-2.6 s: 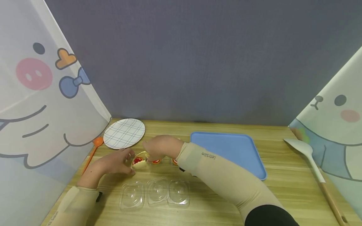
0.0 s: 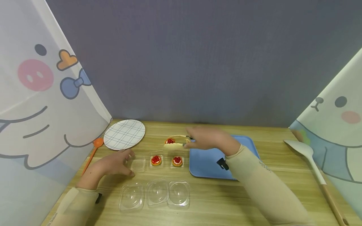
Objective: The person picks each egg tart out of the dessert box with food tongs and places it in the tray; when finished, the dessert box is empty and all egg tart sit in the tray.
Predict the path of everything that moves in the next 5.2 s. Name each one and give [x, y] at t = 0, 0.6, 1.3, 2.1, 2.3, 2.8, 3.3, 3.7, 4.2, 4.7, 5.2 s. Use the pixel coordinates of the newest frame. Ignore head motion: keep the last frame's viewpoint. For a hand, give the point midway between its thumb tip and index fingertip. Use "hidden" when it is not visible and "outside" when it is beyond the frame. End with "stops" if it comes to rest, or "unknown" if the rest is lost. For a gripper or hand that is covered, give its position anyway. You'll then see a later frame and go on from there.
cream-tipped food tongs: [181, 142] [202, 137] [210, 139] [208, 140] [208, 140] [208, 141] [208, 141] [208, 140] [204, 139] [194, 140] [182, 144]
egg tart with red topping: [170, 142] [191, 134] [200, 137] [200, 138] stops
left hand: [130, 170] [130, 171] [130, 171] [130, 171] [130, 171] [130, 171] [130, 171] [130, 170] [130, 167] [135, 160] [147, 161]
right hand: [188, 147] [210, 141] [217, 142] [214, 143] [214, 144] [214, 146] [215, 146] [215, 144] [212, 144] [204, 145] [190, 149]

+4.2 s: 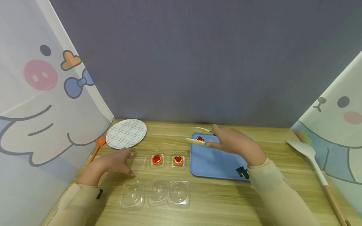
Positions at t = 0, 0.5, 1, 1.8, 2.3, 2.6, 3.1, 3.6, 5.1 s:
cream-tipped food tongs: [204, 138] [194, 139] [182, 143] [169, 153] [166, 155] [166, 156] [165, 156] [164, 157] [166, 154]
left hand: [131, 166] [136, 158] [148, 160] [151, 164] stops
right hand: [212, 144] [203, 144] [190, 148] [173, 155] [170, 157] [170, 157] [168, 157] [167, 158] [170, 157]

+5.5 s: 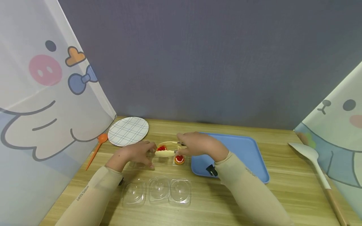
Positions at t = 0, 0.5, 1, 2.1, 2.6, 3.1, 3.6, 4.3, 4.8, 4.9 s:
cream-tipped food tongs: [173, 149] [185, 144] [202, 140] [222, 137] [225, 139] [224, 140] stops
egg tart with red topping: [162, 149] [173, 143] [189, 138] [211, 134] [215, 136] [214, 137] stops
right hand: [178, 153] [193, 149] [210, 146] [229, 143] [232, 144] [231, 146] stops

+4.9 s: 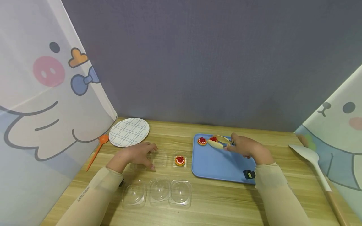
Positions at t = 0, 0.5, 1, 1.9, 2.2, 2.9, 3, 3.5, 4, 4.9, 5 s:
cream-tipped food tongs: [222, 143] [225, 146] [229, 149] [222, 152] [213, 152] [193, 158] [193, 158] [191, 159] stops
left hand: [153, 164] [154, 164] [154, 164] [159, 158] [167, 158] [175, 162] stops
right hand: [229, 148] [232, 151] [235, 155] [231, 159] [223, 159] [199, 160] [198, 161] [198, 163] [196, 164] [192, 163] [192, 163]

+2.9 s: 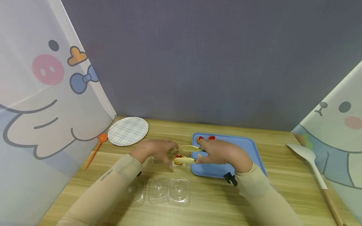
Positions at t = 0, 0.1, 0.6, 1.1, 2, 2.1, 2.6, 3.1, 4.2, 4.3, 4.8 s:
cream-tipped food tongs: [192, 156] [192, 156] [190, 158] [189, 158] [188, 158] [188, 158] [188, 158] [188, 158] [193, 153] [195, 151] [202, 144]
egg tart with red topping: [179, 159] [179, 159] [179, 159] [179, 159] [179, 158] [179, 158] [179, 157] [179, 157] [183, 151] [185, 149] [193, 142]
right hand: [198, 159] [197, 159] [197, 161] [195, 163] [191, 161] [191, 161] [191, 163] [191, 163] [199, 159] [200, 157] [208, 151]

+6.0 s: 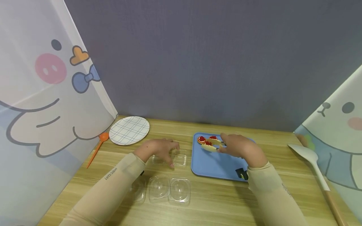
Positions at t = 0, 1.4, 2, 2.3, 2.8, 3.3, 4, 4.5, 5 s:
cream-tipped food tongs: [216, 146] [217, 148] [216, 148] [216, 147] [217, 147] [228, 145] [252, 144] [272, 145] [278, 149]
right hand: [222, 152] [222, 154] [221, 151] [221, 148] [223, 150] [235, 151] [262, 151] [283, 152] [290, 158]

